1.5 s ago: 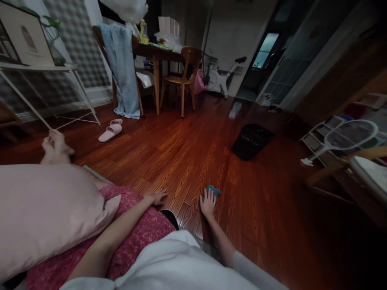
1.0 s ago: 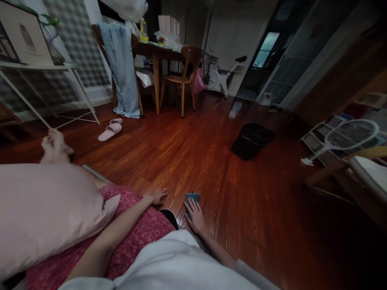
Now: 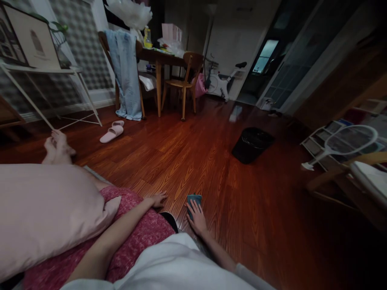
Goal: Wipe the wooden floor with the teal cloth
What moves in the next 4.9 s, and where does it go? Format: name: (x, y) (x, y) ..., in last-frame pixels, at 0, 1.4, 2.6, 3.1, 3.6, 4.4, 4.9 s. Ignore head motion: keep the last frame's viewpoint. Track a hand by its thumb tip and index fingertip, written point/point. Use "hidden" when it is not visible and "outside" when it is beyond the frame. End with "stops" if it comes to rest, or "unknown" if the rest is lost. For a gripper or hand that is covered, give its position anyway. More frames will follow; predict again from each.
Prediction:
teal cloth: (194, 202) (217, 200) (198, 193) (195, 191) (195, 189) (141, 180) (195, 200)
left hand: (163, 208)/(168, 197) (163, 208)/(168, 197) (166, 210)/(170, 197) (170, 207)/(175, 195) (203, 207)/(203, 192) (154, 181)/(146, 174) (198, 216)/(201, 201)
right hand: (188, 214)/(187, 203) (206, 206)/(208, 198) (200, 199)/(201, 190) (208, 196)/(209, 187) (212, 199)/(213, 190) stops

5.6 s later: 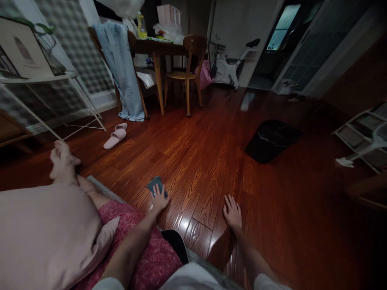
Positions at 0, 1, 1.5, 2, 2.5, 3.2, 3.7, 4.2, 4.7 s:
teal cloth: (157, 188) (149, 188) (199, 208) (159, 186) (199, 208) (187, 194) (188, 191) (189, 192) (200, 205)
left hand: (170, 195)/(164, 185) (161, 193)/(156, 185) (199, 230)/(204, 215) (169, 194)/(166, 185) (199, 228)/(205, 212) (184, 210)/(187, 195) (176, 213)/(179, 196) stops
right hand: (226, 207)/(225, 196) (226, 206)/(224, 195) (226, 206)/(225, 196) (226, 206)/(225, 195) (226, 206)/(224, 196) (227, 206)/(225, 196) (187, 201)/(187, 190) (189, 207)/(189, 195) (197, 219)/(196, 209)

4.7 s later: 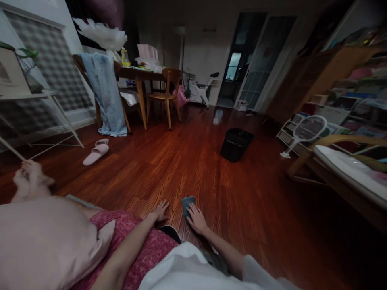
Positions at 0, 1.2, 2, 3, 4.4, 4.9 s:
teal cloth: (189, 205) (247, 205) (237, 178) (244, 197) (211, 214) (241, 223)
left hand: (166, 219)/(168, 203) (189, 234)/(194, 207) (194, 234)/(195, 203) (195, 230)/(197, 200) (172, 222)/(179, 205) (171, 219)/(175, 202)
right hand: (188, 217)/(186, 209) (235, 205)/(240, 200) (226, 177)/(232, 175) (233, 196)/(237, 191) (205, 223)/(205, 212) (226, 219)/(232, 213)

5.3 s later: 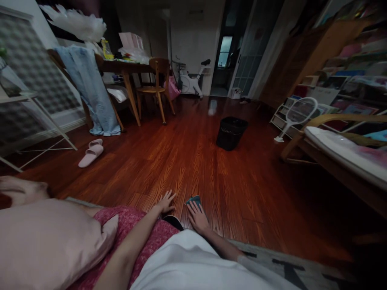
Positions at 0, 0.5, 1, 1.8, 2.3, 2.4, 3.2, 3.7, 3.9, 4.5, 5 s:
teal cloth: (194, 204) (223, 202) (201, 200) (195, 200) (217, 206) (204, 206) (217, 205) (217, 191) (228, 201) (209, 194) (212, 204)
right hand: (190, 214)/(188, 203) (212, 203)/(215, 195) (197, 209)/(194, 199) (192, 209)/(189, 200) (208, 211)/(210, 201) (196, 213)/(196, 203) (208, 210)/(210, 201) (210, 197)/(210, 189) (218, 204)/(221, 196) (203, 201)/(202, 192) (203, 210)/(205, 201)

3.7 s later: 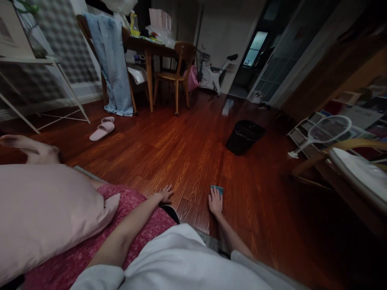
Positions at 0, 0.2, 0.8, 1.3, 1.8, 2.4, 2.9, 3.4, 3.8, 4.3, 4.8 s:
teal cloth: (218, 193) (227, 205) (209, 193) (210, 204) (216, 191) (191, 200) (223, 197) (190, 196) (236, 197) (232, 208) (257, 217)
right hand: (210, 196)/(211, 188) (217, 205)/(220, 198) (202, 198)/(202, 190) (200, 207)/(204, 199) (208, 195)/(209, 188) (184, 207)/(185, 197) (214, 200)/(216, 193) (184, 205)/(183, 195) (226, 197)/(228, 191) (226, 211)/(227, 203) (247, 214)/(252, 210)

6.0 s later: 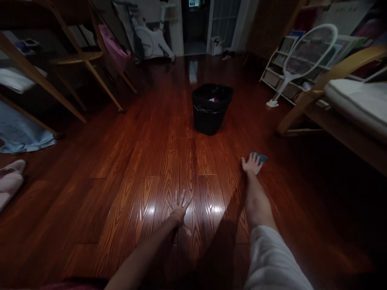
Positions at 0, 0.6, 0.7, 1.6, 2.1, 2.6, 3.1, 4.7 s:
teal cloth: (258, 159) (217, 151) (232, 153) (239, 160) (211, 172) (228, 165) (217, 165) (237, 170)
left hand: (188, 235)/(189, 195) (190, 236)/(190, 195) (191, 237)/(191, 195) (192, 236)/(192, 195) (193, 237)/(193, 195) (193, 236)/(193, 195) (193, 236)/(193, 195) (196, 230)/(194, 194)
right hand: (243, 158)/(251, 154) (210, 157)/(210, 150) (224, 156)/(226, 150) (227, 163)/(230, 156) (202, 178)/(205, 168) (217, 169)/(221, 162) (209, 170)/(211, 162) (225, 173)/(230, 165)

